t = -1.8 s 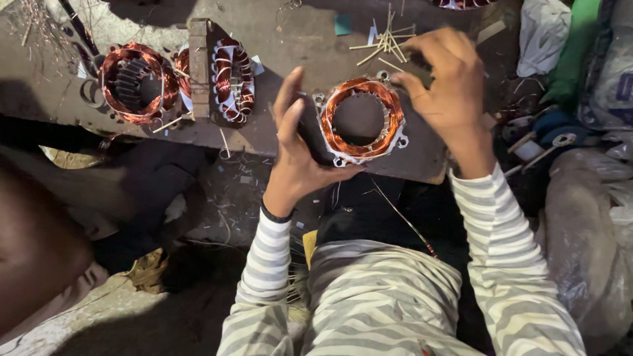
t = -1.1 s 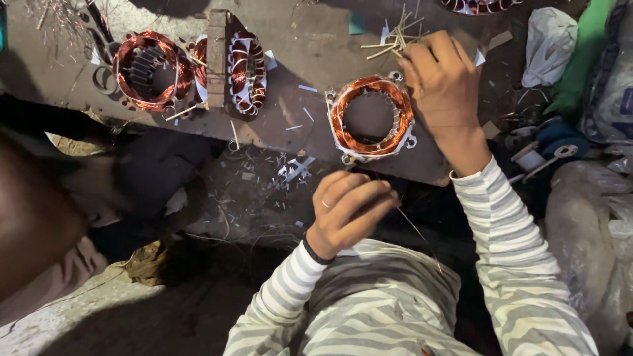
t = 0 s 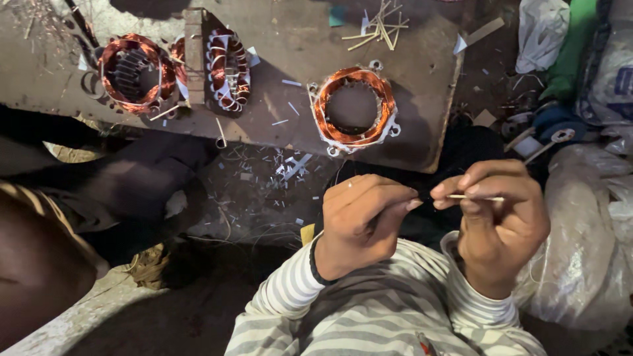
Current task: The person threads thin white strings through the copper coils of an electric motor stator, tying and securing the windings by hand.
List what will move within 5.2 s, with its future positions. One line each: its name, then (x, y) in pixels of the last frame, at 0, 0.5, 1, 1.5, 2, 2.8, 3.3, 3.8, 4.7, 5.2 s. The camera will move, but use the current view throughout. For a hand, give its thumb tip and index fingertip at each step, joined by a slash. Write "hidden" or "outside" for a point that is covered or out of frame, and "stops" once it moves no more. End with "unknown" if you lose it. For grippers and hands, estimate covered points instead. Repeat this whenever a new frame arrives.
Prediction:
thin cream insulating sleeve: (476, 198) (457, 196) (440, 195) (427, 196) (435, 196) (409, 214) (393, 225) (388, 227) (382, 238) (362, 172)
left hand: (410, 200)/(412, 193) (402, 198)/(410, 190) (405, 196)/(410, 168) (413, 197)/(403, 184) (409, 200)/(400, 179) (412, 223)/(423, 216) (403, 283)/(407, 268) (388, 245)/(383, 244) (394, 280)/(391, 274) (394, 320)/(402, 309)
right hand: (469, 194)/(479, 189) (450, 186)/(459, 188) (436, 184)/(443, 188) (420, 186)/(425, 187) (431, 183)/(435, 186) (408, 203)/(414, 193) (396, 236)/(400, 223) (383, 228)/(391, 217) (376, 262)/(386, 239) (358, 166)/(361, 158)

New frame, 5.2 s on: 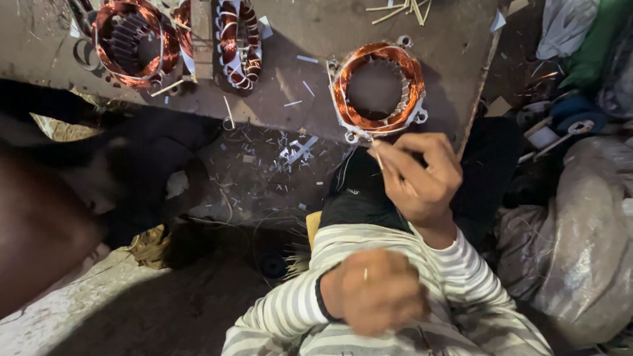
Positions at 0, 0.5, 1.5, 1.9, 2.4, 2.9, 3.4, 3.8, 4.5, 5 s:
left hand: (408, 313)/(418, 303) (354, 205)/(347, 205) (364, 171)/(361, 167) (437, 159)/(470, 128) (408, 155)/(427, 138) (408, 151)/(423, 140) (412, 150)/(428, 138) (405, 148)/(427, 138) (417, 150)/(436, 141) (408, 156)/(426, 143)
right hand: (374, 150)/(380, 142) (418, 115)/(434, 108) (413, 182)/(395, 170) (475, 145)/(465, 147) (476, 144)/(460, 150) (446, 162)/(454, 144) (435, 142)/(443, 135) (431, 140)/(440, 135) (431, 149)/(440, 144) (428, 163)/(439, 155)

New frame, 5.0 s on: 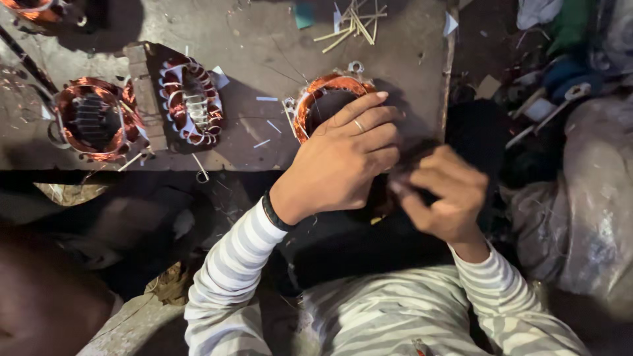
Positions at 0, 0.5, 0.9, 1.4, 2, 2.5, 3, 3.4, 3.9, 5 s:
left hand: (372, 177)/(385, 161) (374, 177)/(383, 159) (379, 173)/(388, 154) (374, 175)/(384, 159) (375, 173)/(389, 158) (383, 178)/(377, 157) (379, 164)/(381, 156) (375, 169)/(384, 163) (375, 168)/(387, 159) (337, 189)/(283, 157)
right hand: (396, 177)/(402, 169) (397, 181)/(405, 172) (398, 171)/(401, 164) (405, 173)/(409, 170) (405, 175)/(410, 172) (503, 141)/(503, 139) (403, 164)/(410, 158) (398, 166)/(407, 162) (400, 165)/(407, 161) (389, 162)/(380, 141)

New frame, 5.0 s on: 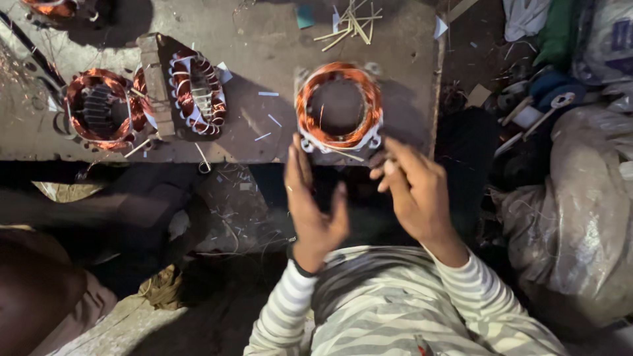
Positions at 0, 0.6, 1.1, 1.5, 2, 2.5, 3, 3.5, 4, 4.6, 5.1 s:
copper-wound motor stator: (338, 107) (349, 105) (352, 107) (349, 107) (349, 109) (349, 106) (348, 107) (344, 107) (339, 113) (352, 99) (351, 117)
thin cream insulating sleeve: (347, 154) (351, 159) (352, 154) (363, 156) (360, 153) (375, 147) hidden hidden hidden hidden hidden
left hand: (339, 181)/(290, 144) (334, 160)/(341, 148) (346, 179)/(348, 160) (363, 175)/(364, 153) (346, 162)/(344, 156) (347, 157)/(356, 154) (355, 152)/(352, 153) (351, 149)/(306, 132) (378, 188)/(294, 161) (379, 131)/(350, 59) (329, 76)/(348, 85)
right hand: (390, 157)/(382, 137) (369, 165)/(373, 168) (394, 158)/(396, 146) (377, 172)/(377, 148) (377, 148)/(380, 143) (380, 148)/(404, 97) (376, 137)/(390, 58) (379, 125)/(379, 72) (393, 149)/(387, 110) (365, 146)/(359, 124) (356, 166)/(370, 46)

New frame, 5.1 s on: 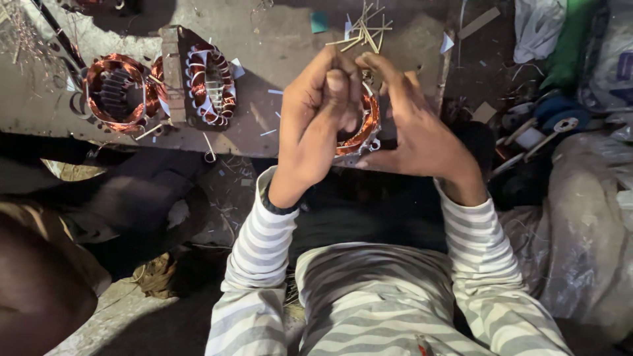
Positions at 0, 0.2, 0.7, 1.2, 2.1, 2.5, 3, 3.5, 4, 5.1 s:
copper-wound motor stator: (354, 119) (347, 115) (335, 114) stops
thin cream insulating sleeve: hidden hidden hidden (330, 50) (459, 125) (472, 211) (478, 207) (476, 207) (477, 209) (447, 205)
left hand: (338, 74)/(355, 85) (320, 45)/(343, 73) (139, 250)/(160, 221) (328, 156)/(319, 150) (385, 201)/(380, 195) (408, 209)/(411, 203) (412, 208)/(416, 200) (413, 205)/(415, 199) (411, 208)/(416, 200) (396, 198)/(386, 185)
right hand: (355, 166)/(377, 52) (337, 167)/(389, 63) (366, 51)/(357, 35) (337, 44)/(345, 37) (453, 128)/(446, 129) (464, 201)/(474, 197) (473, 194)/(481, 192) (471, 197)/(478, 192) (472, 197)/(476, 197) (437, 190)/(445, 194)

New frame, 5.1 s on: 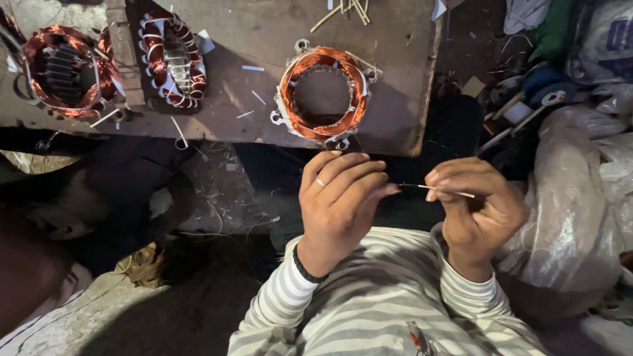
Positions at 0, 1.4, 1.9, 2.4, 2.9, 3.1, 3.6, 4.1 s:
thin cream insulating sleeve: (446, 191) (343, 159) (343, 159) (343, 159) (343, 159) hidden hidden hidden
left hand: (394, 186)/(384, 173) (350, 209)/(345, 200) (400, 166)/(384, 134) (355, 217)/(351, 209) (371, 204)/(384, 185) (392, 156)/(420, 121) (361, 148)/(368, 132) (362, 148)/(369, 135)
right hand: (437, 176)/(446, 180) (373, 111)/(383, 103) (406, 130)/(412, 130) (457, 156)/(468, 147) (425, 126)/(421, 120) (427, 136)/(418, 144) (426, 126)/(421, 131) (391, 140)/(399, 129)

